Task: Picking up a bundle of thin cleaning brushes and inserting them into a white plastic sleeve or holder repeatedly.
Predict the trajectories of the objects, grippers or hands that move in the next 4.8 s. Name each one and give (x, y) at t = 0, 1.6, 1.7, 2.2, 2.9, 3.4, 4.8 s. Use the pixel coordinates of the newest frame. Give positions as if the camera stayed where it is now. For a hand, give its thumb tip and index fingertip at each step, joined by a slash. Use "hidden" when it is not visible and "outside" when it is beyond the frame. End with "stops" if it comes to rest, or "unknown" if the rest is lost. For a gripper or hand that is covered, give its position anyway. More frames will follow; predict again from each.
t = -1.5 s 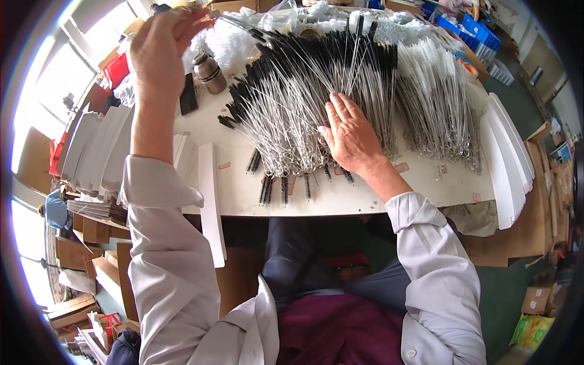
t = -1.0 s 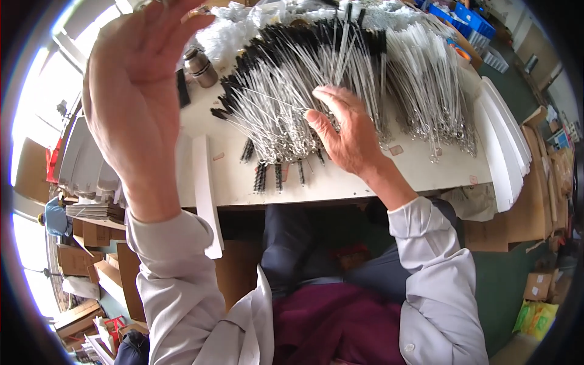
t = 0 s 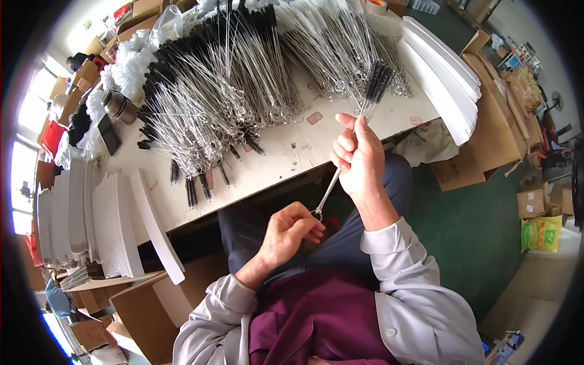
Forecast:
first bunch of black-bristled brushes: (349, 146) (358, 88) (351, 86) (337, 108) (293, 170) (287, 184) hidden
first bunch of white-bristled brushes: hidden (309, 23) (280, 2) (305, 154) (282, 173) (280, 187) hidden
first long white cardboard sleeve: (153, 226) (153, 226) (153, 226) (153, 226) (153, 226) (153, 226) (143, 218)
left hand: (311, 218)/(312, 222) (285, 28)/(285, 36) outside (238, 26)/(242, 51) (223, 117)/(222, 125) (214, 188)/(207, 178) (142, 197)/(145, 180)
right hand: (365, 115)/(338, 118) (347, 70)/(334, 72) (345, 68)/(334, 71) (321, 86)/(304, 96) (293, 172)/(282, 189) (286, 188)/(293, 209) unknown

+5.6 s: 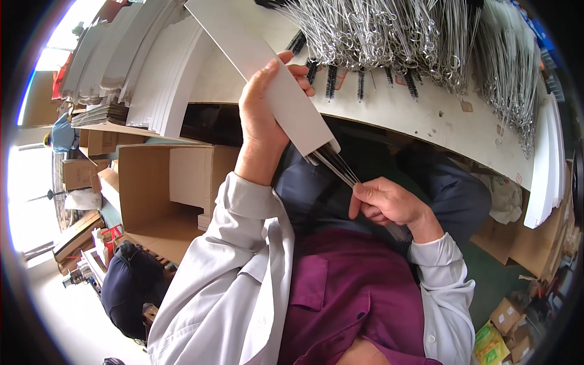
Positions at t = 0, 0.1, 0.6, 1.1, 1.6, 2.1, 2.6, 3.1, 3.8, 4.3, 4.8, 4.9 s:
first bunch of black-bristled brushes: (349, 175) (350, 169) (353, 141) hidden hidden hidden hidden hidden hidden hidden hidden hidden
first bunch of white-bristled brushes: (345, 179) (348, 172) (356, 148) (367, 155) (378, 161) (389, 167) (380, 171) hidden hidden hidden hidden hidden
first long white cardboard sleeve: (265, 73) (277, 83) (268, 85) (336, 103) (336, 170) (331, 180) (334, 183) (342, 188) (343, 195) stops
left hand: (268, 62)/(288, 54) (286, 69)/(305, 65) (266, 69)/(286, 70) (344, 119)/(357, 126) (344, 187)/(356, 158) (349, 185)/(351, 161) (349, 191)/(351, 166) (362, 199)/(365, 157) (364, 203)/(371, 169) (364, 198)/(361, 170) stops
right hand: (355, 183)/(357, 216) (355, 174)/(356, 207) (384, 175)/(386, 171) (369, 156)/(380, 144) (372, 173)/(383, 161) (404, 162)/(404, 154) (387, 166)/(387, 162) (383, 180)/(381, 169) (381, 185)/(379, 173) (370, 181)/(372, 180) (375, 177)/(373, 183) (375, 180)/(372, 182)

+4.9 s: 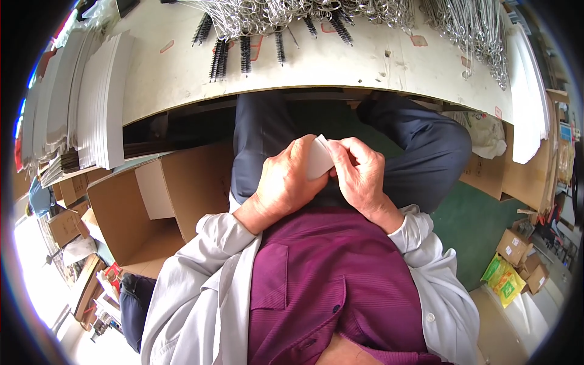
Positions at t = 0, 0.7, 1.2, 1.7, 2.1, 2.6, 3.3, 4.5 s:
first long white cardboard sleeve: (294, 173) (289, 169) (256, 183) (112, 95) stops
second long white cardboard sleeve: hidden hidden hidden hidden hidden (525, 94) (527, 93) (351, 32)
left hand: (323, 170)/(314, 138) (319, 164)/(307, 133) (273, 175)/(268, 160) (130, 75)/(122, 75) (144, 78)/(131, 61) (177, 60)/(176, 53) (178, 62)/(174, 56) (341, 122)/(360, 70)
right hand: (329, 145)/(328, 148) (314, 161)/(316, 133) (328, 126)/(324, 107) (355, 74)/(354, 70) (353, 80)/(353, 77) (508, 140)/(527, 135) (510, 135)/(524, 131) (430, 117)/(448, 72)

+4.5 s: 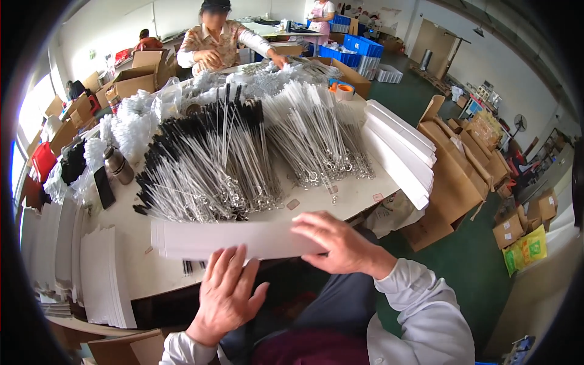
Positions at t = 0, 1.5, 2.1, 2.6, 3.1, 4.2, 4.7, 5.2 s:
second long white cardboard sleeve: (239, 239) (223, 272) (228, 276) (234, 267) (247, 252) (255, 255) (263, 265) (255, 292)
left hand: (258, 284)/(250, 257) (249, 274)/(243, 244) (258, 274)/(252, 246) (250, 275)/(238, 246) (257, 262)/(244, 235) (225, 281)/(227, 258) (217, 296)/(217, 276) (261, 311)/(245, 282)
right hand: (308, 253)/(298, 225) (275, 246)/(275, 252) (272, 267)/(263, 241) (281, 259)/(269, 236) (287, 244)/(272, 227) (297, 248)/(292, 220) (313, 241)/(302, 232) (281, 277)/(270, 268)

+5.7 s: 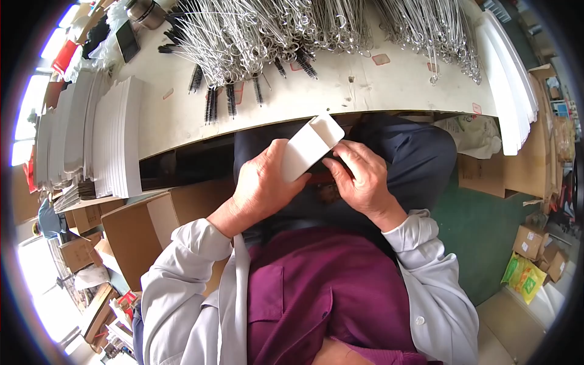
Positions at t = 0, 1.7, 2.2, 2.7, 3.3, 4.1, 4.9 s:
second long white cardboard sleeve: (285, 169) (286, 191) (287, 193) (290, 197) (286, 197) (284, 192) (162, 131)
left hand: (304, 176)/(286, 151) (312, 189)/(308, 162) (314, 187)/(299, 159) (315, 191)/(304, 171) (312, 190)/(299, 168) (309, 185)/(296, 159) (168, 82)/(147, 93)
right hand: (330, 159)/(337, 143) (315, 177)/(317, 163) (308, 173)/(309, 172) (316, 169)/(316, 176) (307, 184)/(307, 168) (307, 176)/(303, 162) (336, 94)/(337, 91)

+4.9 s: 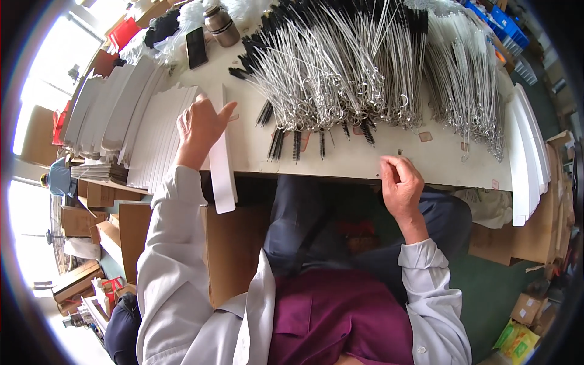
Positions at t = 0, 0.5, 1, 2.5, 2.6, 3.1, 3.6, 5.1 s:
second bunch of black-bristled brushes: hidden (314, 52) (311, 35) (427, 114) (446, 116) (478, 149) (472, 153) (421, 146)
second bunch of white-bristled brushes: hidden hidden hidden hidden hidden hidden (453, 121) (413, 231)
left hand: (234, 106)/(209, 108) (329, 81)/(326, 78) (322, 66)/(319, 65) (380, 202)/(375, 208) (389, 204)/(384, 208) (431, 173)/(428, 169) (447, 158)/(443, 153) (437, 171)/(393, 182)
right hand: (384, 161)/(385, 159) (381, 165)/(382, 162) (383, 158)/(384, 154) (438, 76)/(386, 68) (451, 93)/(413, 84) (477, 143)/(462, 148) (471, 146)/(452, 148) (417, 176)/(388, 184)

